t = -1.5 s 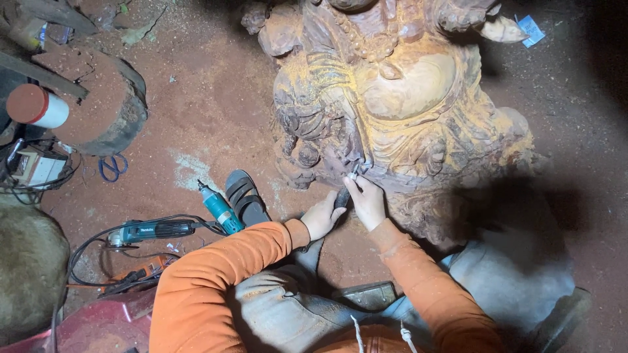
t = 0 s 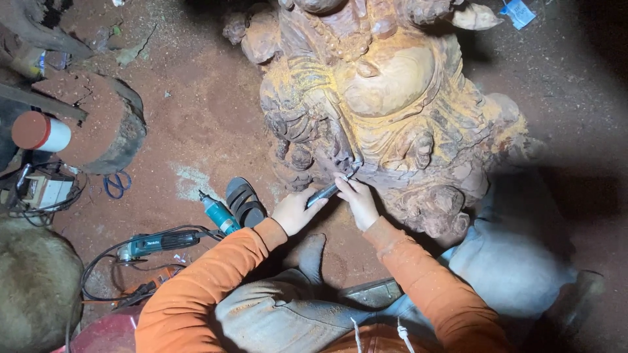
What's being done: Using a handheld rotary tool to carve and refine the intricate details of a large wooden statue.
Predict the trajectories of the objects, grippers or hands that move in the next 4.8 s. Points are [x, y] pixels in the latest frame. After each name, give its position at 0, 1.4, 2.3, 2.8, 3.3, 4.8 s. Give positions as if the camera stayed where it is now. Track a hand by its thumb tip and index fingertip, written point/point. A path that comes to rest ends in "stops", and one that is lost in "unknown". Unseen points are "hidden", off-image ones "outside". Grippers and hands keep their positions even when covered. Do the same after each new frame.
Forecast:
black handheld rotary carving tool: [325, 194] [332, 195] [341, 200] [351, 199] [348, 206] [377, 199]
left hand: [326, 199]/[318, 199] [333, 202]/[325, 204] [342, 215]/[336, 208] [357, 211]/[349, 204] [349, 220]/[340, 216] [376, 198]/[386, 194]
right hand: [334, 177]/[334, 174] [339, 176]/[336, 174] [340, 184]/[342, 184] [356, 182]/[356, 184] [352, 190]/[352, 194] [371, 180]/[386, 194]

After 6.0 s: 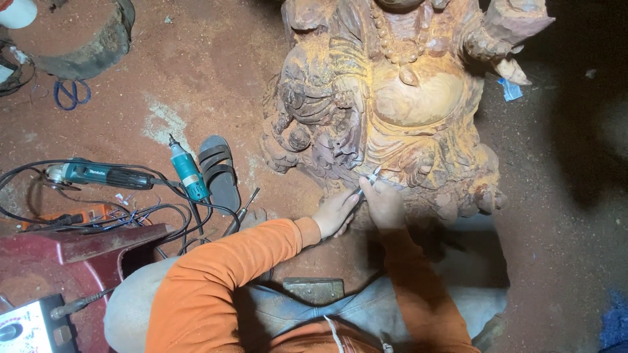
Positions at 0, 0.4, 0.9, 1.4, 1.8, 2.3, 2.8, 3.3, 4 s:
black handheld rotary carving tool: [357, 196] [356, 194] [351, 193] [350, 188] [348, 186] [348, 189] [349, 188] [348, 189] [347, 194]
left hand: [355, 196]/[360, 204] [354, 193]/[357, 202] [351, 193]/[349, 201] [350, 191]/[346, 193] [349, 189]/[346, 191] [347, 192]/[345, 191] [349, 191]/[346, 195] [348, 193]/[345, 194] [348, 197]/[344, 199]
right hand: [360, 181]/[366, 198] [360, 179]/[364, 196] [360, 177]/[361, 192] [356, 174]/[356, 185] [355, 173]/[356, 181] [355, 176]/[354, 186] [357, 175]/[357, 186] [356, 177]/[355, 187] [355, 181]/[356, 193]

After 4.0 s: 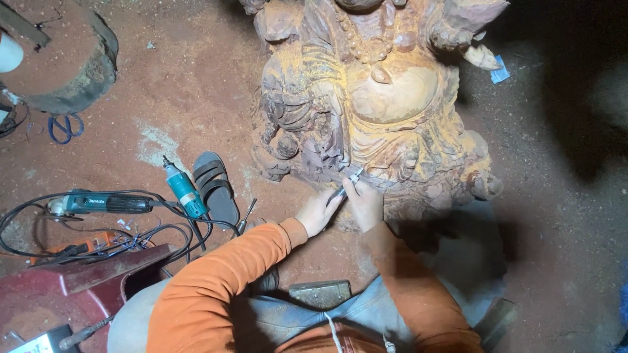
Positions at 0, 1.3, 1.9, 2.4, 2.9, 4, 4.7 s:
black handheld rotary carving tool: [339, 194] [331, 192] [329, 189] [323, 187] [321, 189] [319, 199] [311, 203]
left hand: [340, 197]/[337, 200] [331, 198]/[325, 195] [327, 195]/[320, 190] [321, 195]/[313, 188] [320, 198]/[310, 194] [317, 208]/[307, 203] [313, 215]/[302, 208]
right hand: [346, 181]/[348, 192] [339, 184]/[340, 187] [335, 179]/[337, 181] [331, 174]/[333, 178] [327, 178]/[329, 181] [329, 189]/[323, 187] [323, 192]/[319, 198]

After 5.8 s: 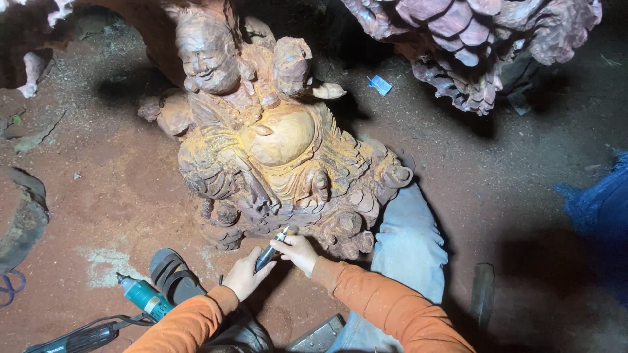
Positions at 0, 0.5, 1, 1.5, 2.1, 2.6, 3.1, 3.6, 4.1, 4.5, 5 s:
black handheld rotary carving tool: [266, 256] [266, 256] [266, 256] [266, 257] [269, 247] [281, 247] [277, 239] [275, 236] stops
left hand: [274, 264]/[262, 262] [274, 265]/[264, 261] [274, 265]/[264, 261] [274, 265]/[263, 261] [278, 254]/[266, 250] [289, 259]/[280, 257] [278, 249]/[275, 237] [274, 246]/[272, 233] [272, 247]/[268, 232] stops
right hand: [271, 241]/[272, 248] [270, 242]/[272, 250] [270, 242]/[271, 249] [270, 242]/[270, 248] [267, 232]/[271, 234] [277, 230]/[279, 233] [279, 225]/[280, 226] [276, 223]/[279, 223] [276, 224]/[278, 224] stops

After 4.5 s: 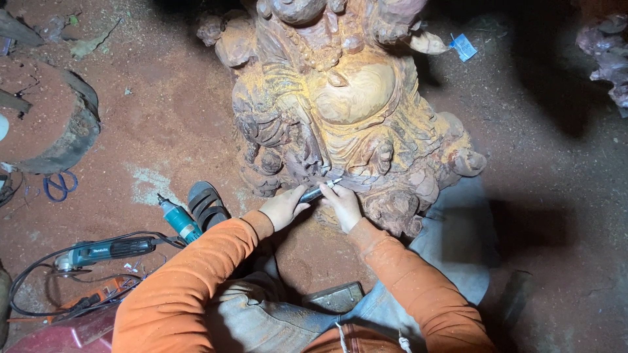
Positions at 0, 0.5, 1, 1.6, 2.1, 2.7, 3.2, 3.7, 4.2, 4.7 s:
black handheld rotary carving tool: [312, 194] [312, 194] [316, 193] [323, 196] [321, 197] [323, 202] [325, 203] [317, 204] [319, 208] [321, 219]
left hand: [309, 205]/[307, 187] [308, 204]/[306, 187] [312, 204]/[310, 187] [318, 209]/[315, 195] [322, 209]/[317, 197] [327, 214]/[318, 207] [330, 216]/[320, 210] [322, 216]/[314, 213] [325, 219]/[318, 213] [330, 215]/[328, 215]
right hand: [317, 184]/[317, 185] [317, 184]/[316, 185] [323, 182]/[322, 184] [329, 183]/[327, 184] [325, 181]/[327, 180] [327, 188]/[328, 188] [328, 189]/[329, 190] [318, 189]/[319, 190] [322, 193]/[323, 195] [311, 192]/[315, 196]

